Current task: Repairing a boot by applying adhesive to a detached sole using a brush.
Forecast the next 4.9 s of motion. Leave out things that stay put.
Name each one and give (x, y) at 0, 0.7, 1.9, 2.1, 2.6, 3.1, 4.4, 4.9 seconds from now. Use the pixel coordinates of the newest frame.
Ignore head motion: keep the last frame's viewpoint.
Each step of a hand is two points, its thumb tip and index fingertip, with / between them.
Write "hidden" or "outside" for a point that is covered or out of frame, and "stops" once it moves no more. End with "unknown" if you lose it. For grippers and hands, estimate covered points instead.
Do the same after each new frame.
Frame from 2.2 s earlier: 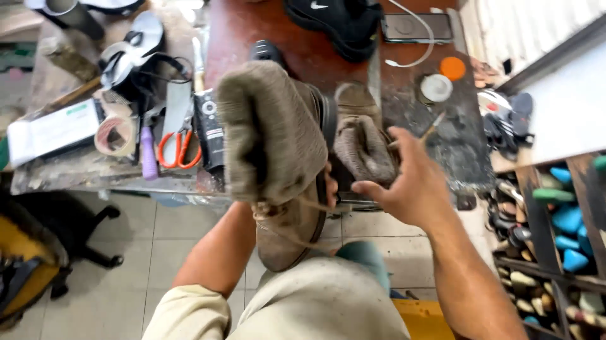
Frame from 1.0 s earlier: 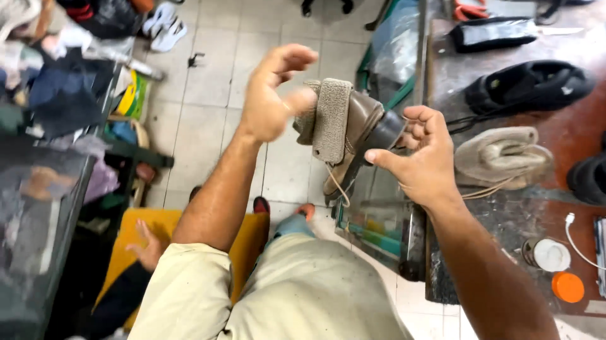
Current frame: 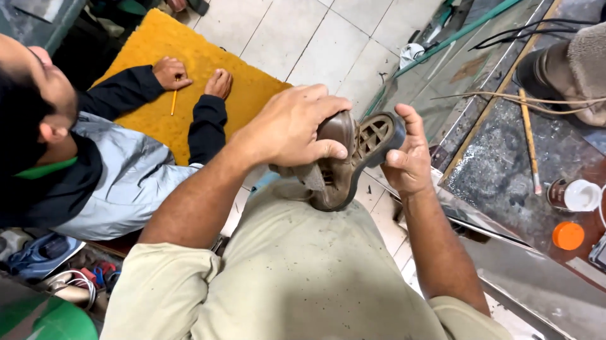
brown boot with knit cuff and loose sole: (339, 161) (325, 170) (324, 151) (332, 162) (338, 176) (339, 177) (354, 173) (355, 124)
left hand: (343, 158)/(350, 108) (287, 165)/(285, 127) (350, 152)/(342, 78) (357, 157)/(351, 98) (358, 171)/(352, 139) (359, 178)/(354, 149) (388, 160)/(383, 103) (393, 177)/(406, 174)
right hand: (386, 155)/(400, 107) (409, 179)/(429, 139) (335, 172)/(349, 122) (359, 183)/(348, 144) (383, 200)/(354, 170) (385, 206)/(354, 174) (391, 160)/(395, 130) (422, 146)/(387, 136)

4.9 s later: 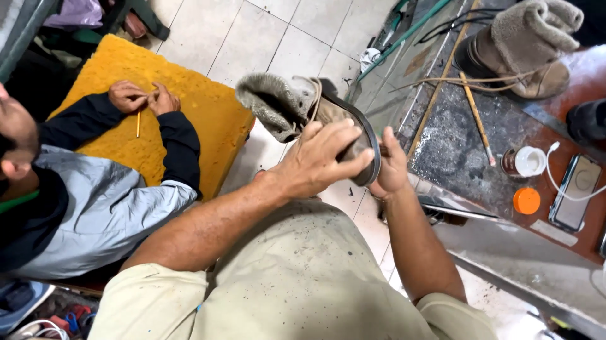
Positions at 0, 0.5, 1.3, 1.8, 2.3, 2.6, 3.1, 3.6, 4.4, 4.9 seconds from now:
brown boot with knit cuff and loose sole: (317, 118) (322, 120) (352, 168) (364, 157) (370, 146) (413, 148) (404, 151) (385, 169) (386, 165) (388, 158)
thin wooden-handled brush: (477, 117) (477, 117) (477, 117) (477, 117) (477, 117) (477, 117) (477, 117) (477, 117) (477, 117) (469, 127)
left hand: (358, 162)/(369, 156) (343, 188)/(354, 189) (307, 245)/(302, 203) (309, 211)/(336, 124) (337, 161)/(362, 122) (384, 165)/(390, 127) (382, 185)/(384, 121) (366, 212)/(372, 137) (385, 170)/(382, 136) (375, 171)/(381, 140)
right hand: (384, 133)/(350, 127) (362, 159)/(348, 131) (369, 187)/(356, 134) (385, 187)/(360, 116) (507, 205)/(512, 202) (505, 207)/(518, 209) (431, 200)/(450, 179) (400, 208)/(377, 168) (433, 187)/(423, 149) (470, 158)/(473, 147)

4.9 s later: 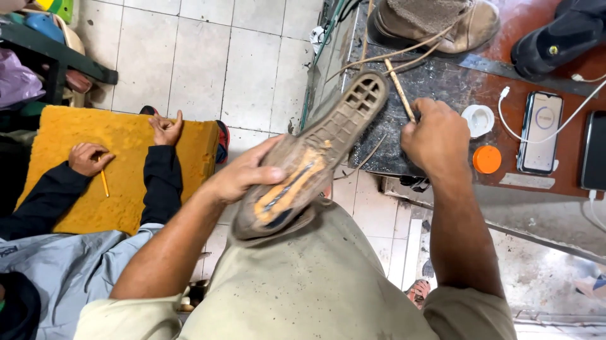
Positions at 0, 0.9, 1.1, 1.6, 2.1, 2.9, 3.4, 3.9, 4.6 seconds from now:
brown boot with knit cuff and loose sole: (308, 162) (360, 174) (387, 175) (371, 168) (368, 165) (368, 166) (371, 166) (365, 167) (363, 166)
thin wooden-handled brush: (401, 94) (553, 129) (567, 130) (540, 143) (452, 169) (464, 169) (448, 154) (474, 155) (485, 139)
left hand: (289, 185)/(302, 142) (347, 216)/(320, 150) (374, 205)/(357, 144) (357, 194)/(357, 137) (355, 188)/(357, 133) (358, 190)/(353, 136) (359, 194)/(357, 133) (355, 184)/(355, 135) (352, 177)/(351, 136)
right hand: (413, 125)/(414, 112) (510, 122)/(513, 120) (521, 119)/(525, 119) (525, 139)/(533, 137) (422, 173)/(429, 172) (428, 152)/(437, 165) (411, 149)/(423, 150) (435, 142)/(445, 149) (454, 127)/(450, 131)

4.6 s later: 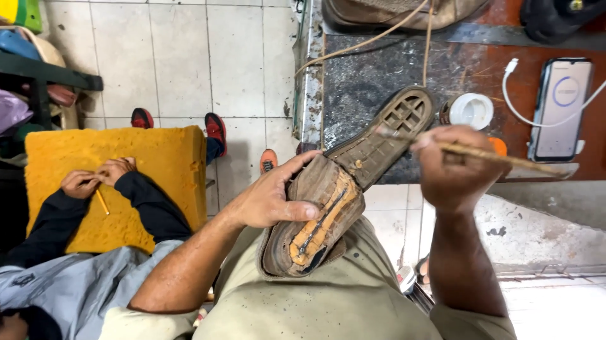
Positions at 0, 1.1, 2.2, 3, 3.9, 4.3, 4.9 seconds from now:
brown boot with knit cuff and loose sole: (331, 191) (312, 206) (308, 201) stops
thin wooden-handled brush: (473, 153) (566, 139) (471, 155) (439, 183) (429, 196) (444, 174) (390, 219)
left hand: (315, 212)/(320, 152) (288, 225)/(297, 163) (290, 226)/(300, 163) (294, 223)/(302, 160) stops
right hand: (439, 132)/(433, 140) (539, 123)/(545, 128) (441, 131)/(445, 140) (404, 164)/(406, 179) (374, 188)/(376, 192) (404, 155)/(406, 162) (353, 196)/(352, 198)

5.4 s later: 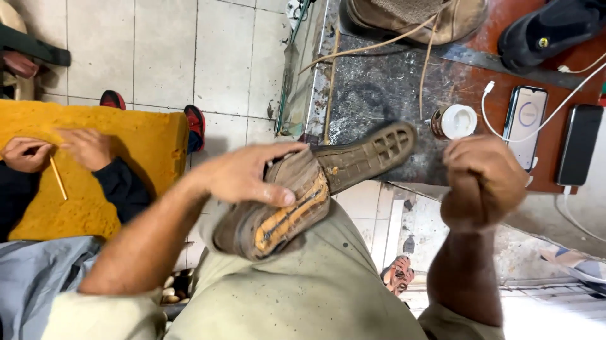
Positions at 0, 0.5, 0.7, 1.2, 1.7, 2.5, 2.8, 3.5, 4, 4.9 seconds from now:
brown boot with knit cuff and loose sole: (305, 189) (338, 134) (358, 131) (380, 119) (389, 106) (389, 109) (387, 105) (385, 105) stops
thin wooden-handled brush: (481, 194) (342, 117) (384, 85) (598, 148) (528, 133) (444, 188) (403, 182) (427, 208) (424, 210) (529, 173)
left hand: (292, 201)/(308, 144) (286, 31)/(340, 69) (327, 141)/(306, 46) (396, 116)/(374, 39) (391, 100)/(384, 34) (396, 87)/(389, 44) (395, 85)/(388, 44) (393, 85)/(386, 42) (392, 87)/(384, 44) (395, 84)/(394, 43)
right hand: (461, 166)/(450, 170) (329, 169)/(352, 97) (346, 141)/(395, 86) (585, 135)/(545, 126) (485, 127)/(486, 123) (403, 172)/(415, 172) (372, 157)/(377, 161) (381, 197)/(382, 199) (380, 199)/(380, 200) (487, 146)/(496, 150)

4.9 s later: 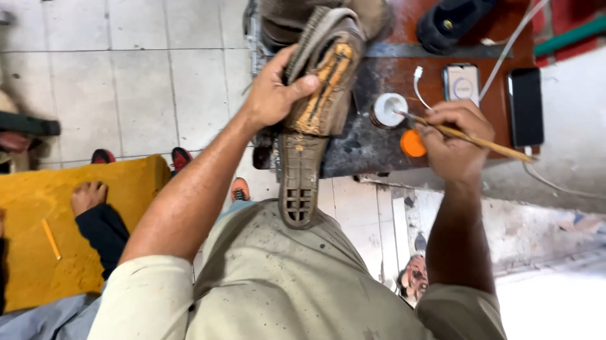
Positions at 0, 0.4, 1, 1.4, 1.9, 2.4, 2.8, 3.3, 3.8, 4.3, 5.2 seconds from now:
brown boot with knit cuff and loose sole: (314, 106) (318, 108) (322, 110) (313, 112) (315, 113) (317, 111) (318, 113) (318, 112) (319, 112) (319, 108) (336, 92)
thin wooden-handled brush: (462, 136) (447, 114) (435, 137) (364, 176) (364, 156) (357, 155) (356, 159) (360, 208) (357, 195) (339, 164) (446, 110)
left hand: (316, 81)/(312, 47) (314, 80)/(307, 44) (317, 83)/(309, 49) (319, 81)/(317, 63) (318, 78)/(315, 60) stops
right hand: (420, 120)/(428, 121) (415, 111)/(411, 109) (420, 145)/(421, 138) (332, 188)/(337, 184) (334, 158)/(332, 160) (332, 147)/(326, 152) (326, 153)/(323, 158) (326, 211)/(326, 221) (323, 205)/(326, 211) (316, 147)/(312, 152) (414, 107)/(412, 104)

